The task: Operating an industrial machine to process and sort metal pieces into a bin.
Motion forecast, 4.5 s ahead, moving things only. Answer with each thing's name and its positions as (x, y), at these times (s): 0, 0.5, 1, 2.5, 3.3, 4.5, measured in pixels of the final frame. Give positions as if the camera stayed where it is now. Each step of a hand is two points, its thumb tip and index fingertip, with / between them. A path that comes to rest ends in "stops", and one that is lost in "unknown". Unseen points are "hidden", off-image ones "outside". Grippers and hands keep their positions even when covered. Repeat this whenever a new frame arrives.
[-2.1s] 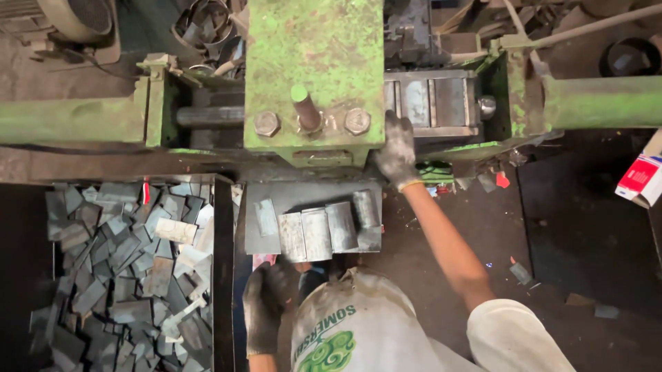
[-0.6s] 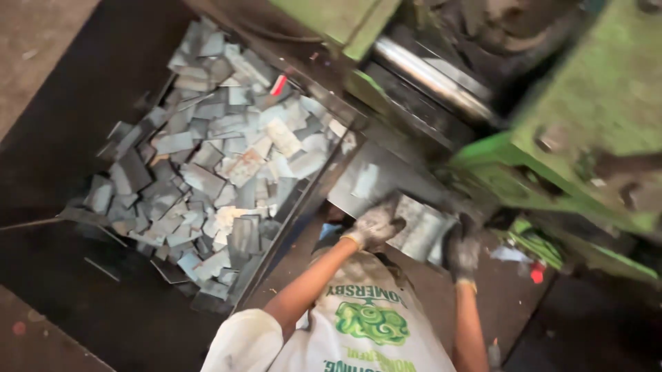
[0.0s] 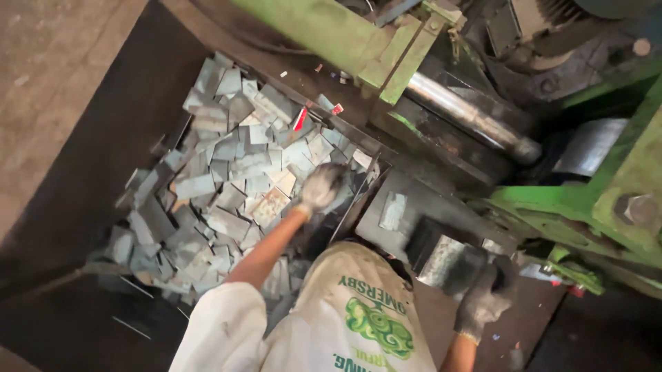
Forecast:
bunch of flat metal plates: hidden hidden (360, 160) (389, 192) (440, 161) (385, 197)
left hand: (337, 185)/(341, 171) (330, 160)/(340, 155) (344, 158)/(351, 146) (380, 169)/(403, 176) (439, 150)/(430, 131) (387, 184)/(395, 183)
right hand: (492, 265)/(497, 260) (465, 261)/(467, 255) (364, 197)/(380, 172) (483, 126)/(508, 115) (434, 258)/(470, 249) (504, 90)/(517, 71)

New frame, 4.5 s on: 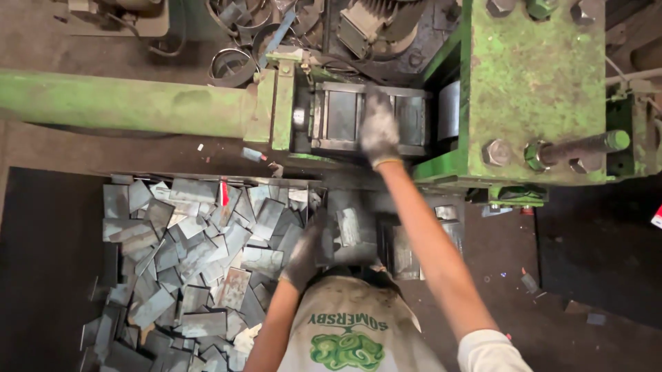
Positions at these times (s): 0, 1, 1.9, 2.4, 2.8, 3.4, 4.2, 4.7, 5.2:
bunch of flat metal plates: (325, 236) (350, 198) (362, 193) hidden hidden hidden hidden hidden hidden
left hand: (319, 225)/(329, 218) (345, 189)/(340, 180) (352, 178)/(365, 173) (400, 130)/(393, 113) (408, 167)/(421, 130) (346, 309)/(340, 302) (405, 265)/(375, 227) (401, 243)/(388, 219) (218, 206)/(191, 196)
right hand: (370, 104)/(373, 83) (381, 172)/(387, 153) (469, 235)/(477, 221) (447, 231)/(451, 217) (469, 252)/(467, 241) (507, 203)/(505, 203) (426, 253)/(418, 221) (415, 256)/(412, 215) (421, 232)/(429, 218)

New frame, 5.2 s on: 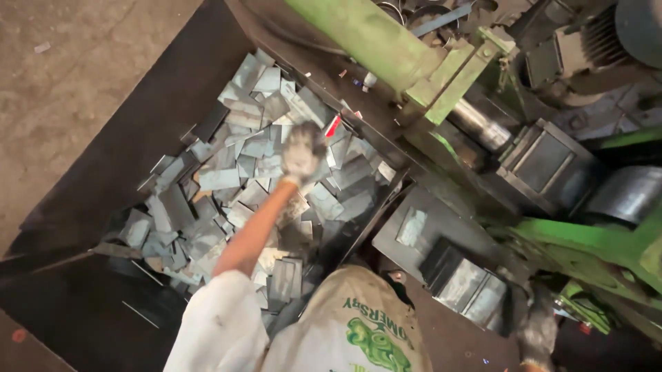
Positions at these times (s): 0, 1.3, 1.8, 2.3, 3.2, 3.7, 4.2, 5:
bunch of flat metal plates: hidden (332, 170) (448, 280) (518, 364) outside outside outside outside
curved stamped metal plate: hidden hidden hidden hidden outside (565, 361) (585, 365) (585, 365)
left hand: (326, 149)/(311, 125) (324, 166)/(313, 155) (420, 244)/(406, 222) (472, 324)/(524, 317) (444, 371)/(463, 352) outside outside/(560, 365) (529, 356)/(539, 342)
right hand: (518, 303)/(525, 294) (438, 268)/(437, 251) (480, 297)/(488, 274) outside outside (519, 327)/(523, 312) (537, 347)/(526, 331) outside

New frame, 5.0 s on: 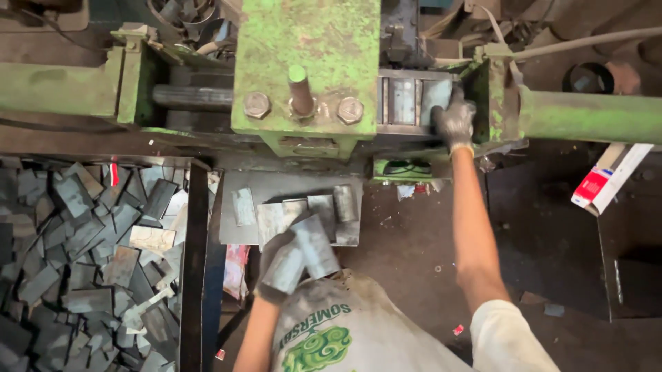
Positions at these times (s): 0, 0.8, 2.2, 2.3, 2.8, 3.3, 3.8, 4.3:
bunch of flat metal plates: (300, 256) (240, 295) (232, 286) (231, 277) (219, 286) (219, 314) (213, 301) (305, 240)
curved stamped metal plate: (403, 101) (360, 195) (327, 222) (327, 222) (327, 222) (327, 222) hidden hidden
curved stamped metal plate: hidden hidden hidden hidden hidden (413, 145) (264, 211) (273, 227)
left hand: (289, 235)/(309, 218) (217, 285)/(234, 267) (207, 279)/(208, 240) (208, 271)/(210, 233) (201, 273)/(205, 237) (195, 302)/(198, 271) (192, 294)/(196, 251) (292, 227)/(292, 199)
right hand: (436, 110)/(457, 88) (381, 184)/(383, 170) (391, 121)/(392, 115) (387, 124)/(390, 114) (386, 131)/(389, 118) (424, 134)/(422, 122) (269, 201)/(265, 184) (323, 237)/(318, 223)

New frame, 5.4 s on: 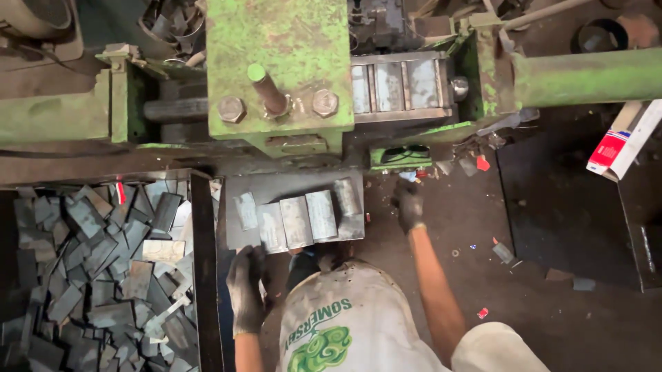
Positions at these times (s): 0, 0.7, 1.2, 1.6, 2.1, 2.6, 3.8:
bunch of flat metal plates: hidden hidden hidden hidden (38, 210) (133, 210) (146, 187)
left hand: (243, 259)/(252, 248) (265, 259)/(268, 246) (176, 251)/(180, 242) (84, 195)/(48, 196) (33, 206)/(40, 214) (113, 209)/(130, 204) (123, 186)/(150, 174)
right hand: (396, 187)/(396, 181) (320, 196)/(319, 189) (232, 237)/(233, 229) (237, 233)/(241, 228) (223, 226)/(225, 220) (122, 210)/(140, 194) (165, 151)/(143, 134)

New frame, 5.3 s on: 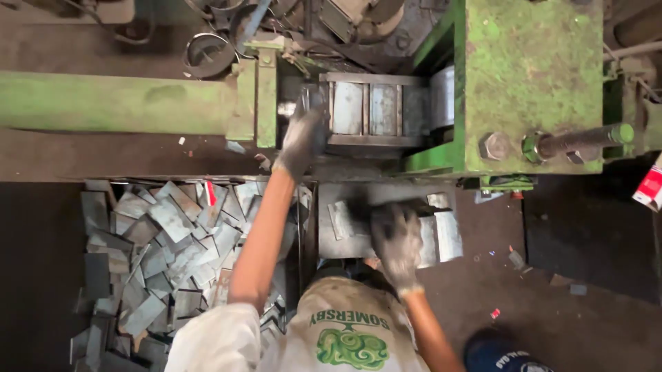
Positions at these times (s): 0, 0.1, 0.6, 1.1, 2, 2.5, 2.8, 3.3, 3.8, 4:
bunch of flat metal plates: (313, 116) (313, 144) (306, 242) (341, 125) (326, 219) hidden hidden hidden hidden hidden
curved stamped metal plate: (383, 110) (383, 110) (377, 163) (429, 235) (420, 239) stops
curved stamped metal plate: (415, 111) (415, 111) (415, 111) (415, 111) (448, 217) (443, 232) stops
left hand: (320, 110)/(321, 106) (318, 132)/(319, 126) (297, 225)/(308, 225) (343, 105)/(343, 95) (314, 213)/(326, 212) (379, 102)/(385, 99) (398, 115)/(385, 88) (395, 225)/(377, 204) (385, 237)/(362, 221) (363, 266)/(352, 256)
right hand: (374, 221)/(394, 202) (364, 179)/(378, 158) (394, 165)/(392, 141) (418, 238)/(438, 220) (452, 217)/(447, 196) (450, 235)/(461, 219) (464, 244)/(468, 230) (435, 221)/(433, 200) (488, 198)/(483, 197) (514, 182)/(504, 175)

